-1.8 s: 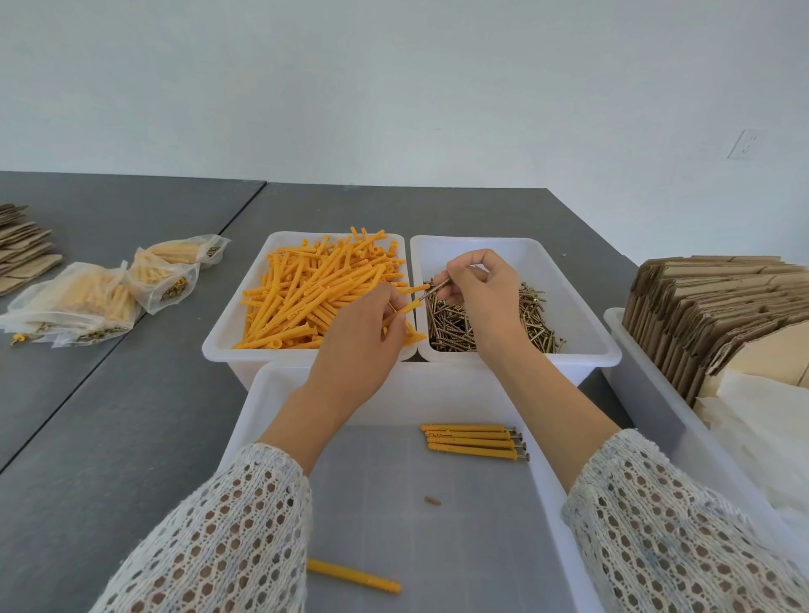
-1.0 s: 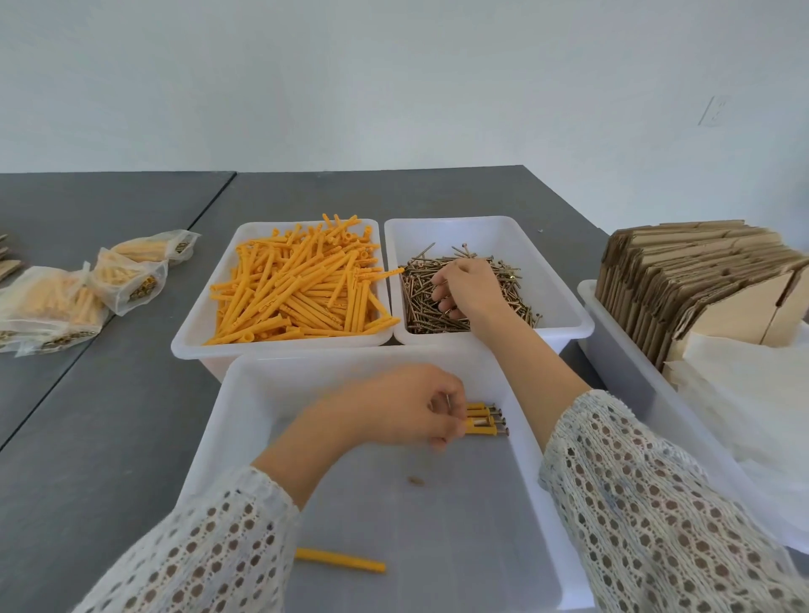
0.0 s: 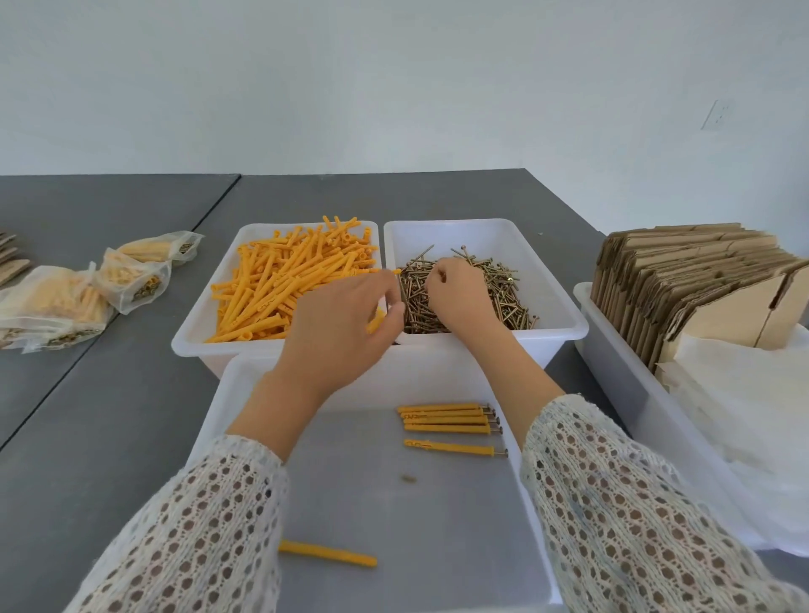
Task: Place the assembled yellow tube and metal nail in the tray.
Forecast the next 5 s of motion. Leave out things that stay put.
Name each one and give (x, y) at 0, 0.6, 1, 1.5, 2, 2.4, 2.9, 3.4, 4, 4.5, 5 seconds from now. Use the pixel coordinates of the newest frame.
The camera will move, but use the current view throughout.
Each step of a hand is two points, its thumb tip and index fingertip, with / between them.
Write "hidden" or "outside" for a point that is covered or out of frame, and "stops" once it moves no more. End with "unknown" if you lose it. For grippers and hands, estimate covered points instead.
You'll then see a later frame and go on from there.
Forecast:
yellow plastic tube: hidden (370, 311) (356, 308) (347, 274) (365, 275) (371, 280) (363, 281) (359, 285) (358, 292) (356, 286) (362, 291)
metal nail: hidden hidden hidden hidden (441, 262) (415, 260) (412, 279) (408, 280) (406, 294) stops
left hand: (395, 299)/(391, 311) (380, 318)/(379, 314) (383, 309)/(377, 307) (336, 254)/(342, 263) (354, 286)/(359, 276) (348, 287)/(366, 281) (340, 289)/(358, 280) (334, 293)/(356, 287) (332, 296)/(362, 294) (324, 290)/(350, 281) (338, 293)/(367, 291)
right hand: (440, 275)/(438, 293) (409, 315)/(417, 317) (432, 302)/(424, 314) (431, 273)/(422, 283) (436, 265)/(437, 260) (422, 272)/(410, 264) (421, 278)/(411, 279) (421, 278)/(411, 279) (409, 286)/(397, 292) (409, 282)/(401, 286) (406, 284)/(394, 292)

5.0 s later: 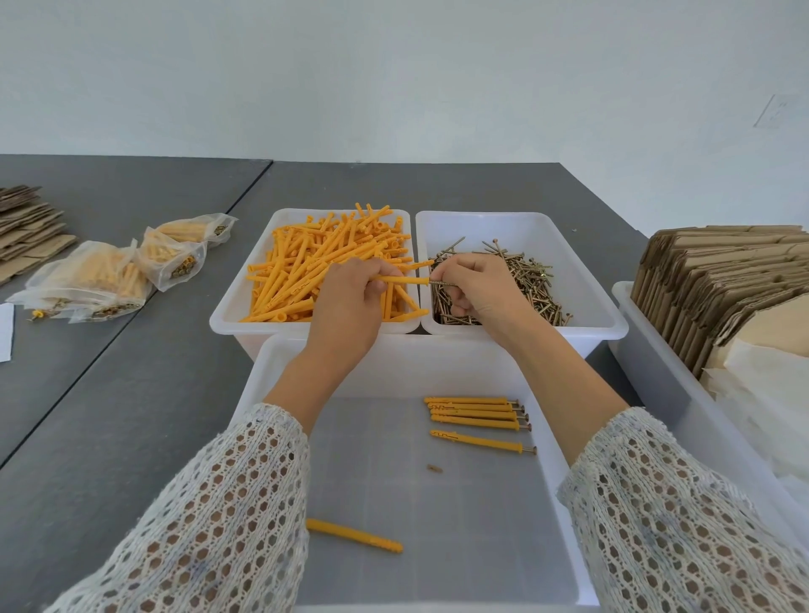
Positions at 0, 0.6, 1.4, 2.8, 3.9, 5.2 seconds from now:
yellow plastic tube: (397, 279) (422, 269) (508, 463) (484, 461) stops
metal nail: (436, 281) (445, 253) (531, 463) (537, 468) stops
yellow plastic tube: hidden hidden hidden (415, 304) (403, 266) (444, 308)
metal nail: hidden hidden hidden hidden (450, 247) (472, 257)
left hand: (372, 280)/(401, 279) (416, 275)/(421, 279) (499, 462)/(489, 448) (408, 308)/(399, 324) (392, 266)/(396, 265) (461, 304)/(419, 335)
right hand: (441, 274)/(429, 281) (484, 213)/(428, 241) (466, 264)/(453, 262) (467, 300)/(464, 307) (461, 256)/(460, 252) (484, 235)/(469, 254)

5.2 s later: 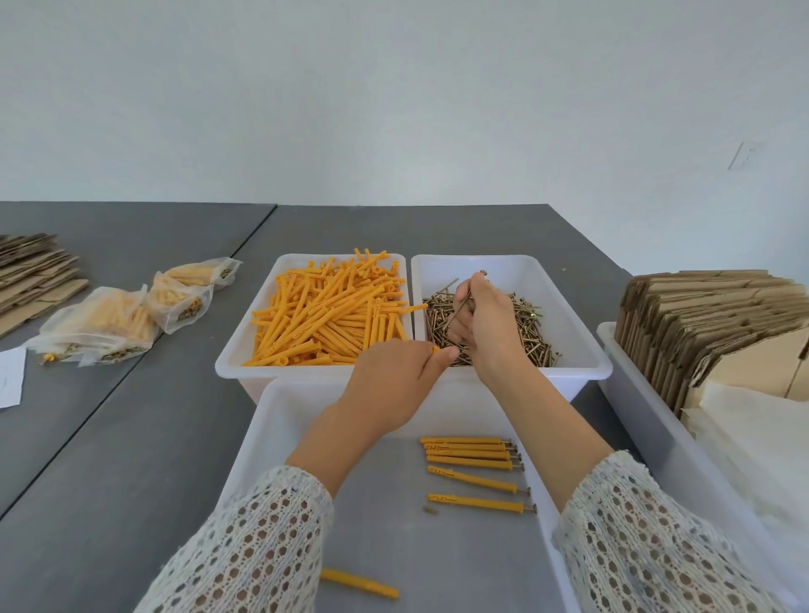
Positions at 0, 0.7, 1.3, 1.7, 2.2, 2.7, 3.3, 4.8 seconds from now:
yellow plastic tube: (437, 351) (433, 343) (410, 371) (408, 374) (410, 374) (438, 504) hidden (476, 489)
metal nail: (463, 303) (445, 309) (421, 298) (415, 313) (423, 325) hidden hidden (528, 493)
left hand: (452, 347)/(414, 377) (451, 341)/(415, 375) (420, 320)/(412, 358) (429, 319)/(407, 359) (436, 336)/(429, 354) (499, 494)/(471, 484) (524, 490)/(502, 471) (382, 345)/(383, 341)
right hand: (473, 282)/(459, 301) (450, 284)/(438, 314) (412, 308)/(405, 340) (421, 291)/(405, 301) (426, 314)/(423, 326) (482, 308)/(469, 306) (469, 314)/(458, 310) (462, 352)/(465, 361)

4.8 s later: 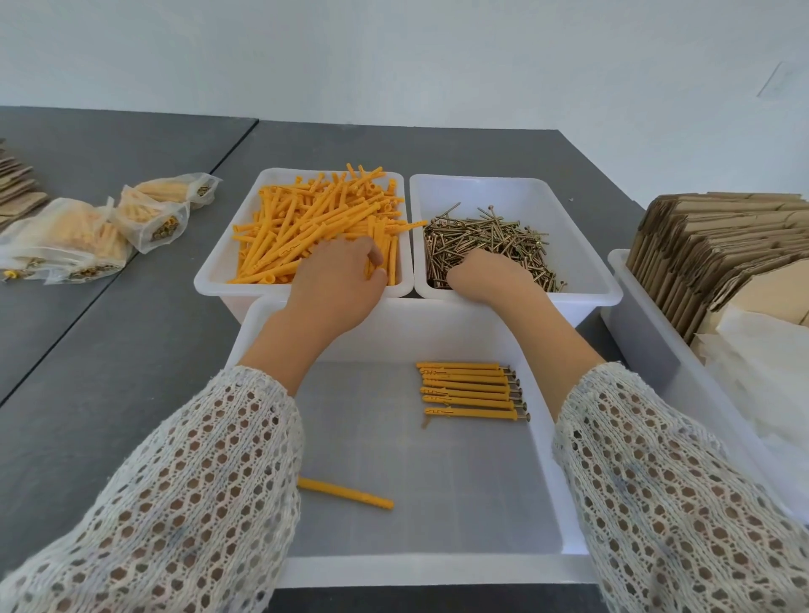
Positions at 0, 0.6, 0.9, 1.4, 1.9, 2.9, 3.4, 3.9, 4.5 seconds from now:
yellow plastic tube: hidden (367, 254) (359, 221) (385, 217) (394, 218) (404, 235) (407, 237) (408, 238) (430, 271)
left hand: (378, 266)/(379, 263) (372, 242)/(373, 231) (374, 215)/(368, 218) (373, 220)/(366, 225) (374, 212)/(391, 207) (385, 234)/(391, 254) (390, 239)/(396, 259) (394, 242)/(397, 261) (438, 250)/(448, 268)
right hand: (463, 277)/(466, 287) (465, 268)/(459, 272) (470, 262)/(461, 266) (478, 240)/(465, 229) (473, 268)/(473, 270) (456, 213)/(465, 202) (472, 210)/(501, 195) (445, 214)/(469, 203) (479, 231)/(459, 231)

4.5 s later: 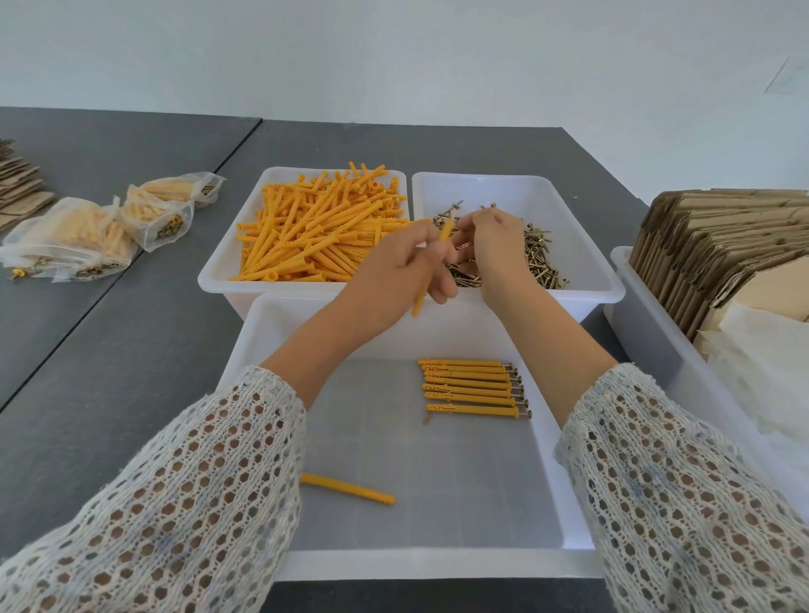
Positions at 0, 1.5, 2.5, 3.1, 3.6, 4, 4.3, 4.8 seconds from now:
yellow plastic tube: (431, 268) (473, 420) stops
metal nail: (453, 212) (527, 422) stops
yellow plastic tube: hidden hidden (409, 248) (403, 253) (405, 233) (408, 234) (410, 230) (467, 242)
metal nail: hidden hidden hidden (444, 209) (469, 203) (474, 203) (454, 203) (481, 176)
left hand: (439, 247)/(449, 265) (446, 243)/(446, 256) (386, 262)/(389, 254) (375, 235)/(375, 244) (387, 236)/(390, 229) (390, 237)/(393, 229) (392, 233)/(397, 226) (468, 235)/(482, 243)
right hand: (481, 228)/(460, 228) (473, 262)/(473, 267) (477, 255)/(453, 264) (450, 216)/(446, 202) (477, 192)/(461, 199) (481, 184)/(454, 208) (446, 193)/(426, 216) (537, 188)/(487, 207)

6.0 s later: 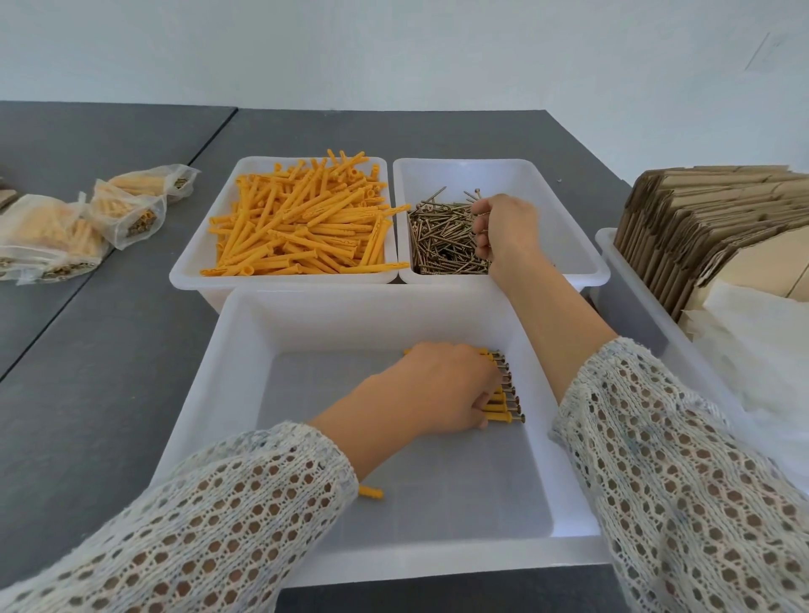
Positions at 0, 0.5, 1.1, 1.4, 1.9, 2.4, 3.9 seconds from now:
yellow plastic tube: (496, 417) (463, 414) stops
yellow plastic tube: (377, 267) (377, 267) (388, 264) (379, 214) (394, 208) stops
left hand: (488, 413)/(475, 400) (510, 365)/(480, 366) (399, 255)/(383, 253) (373, 212)/(361, 212) (368, 222)/(383, 204) (369, 220)/(370, 228) (371, 219)/(368, 227)
right hand: (496, 219)/(473, 211) (485, 221)/(463, 224) (474, 244)/(468, 242) (458, 261)/(461, 268) (464, 261)/(465, 268) (476, 242)/(474, 238) (531, 196)/(533, 195)

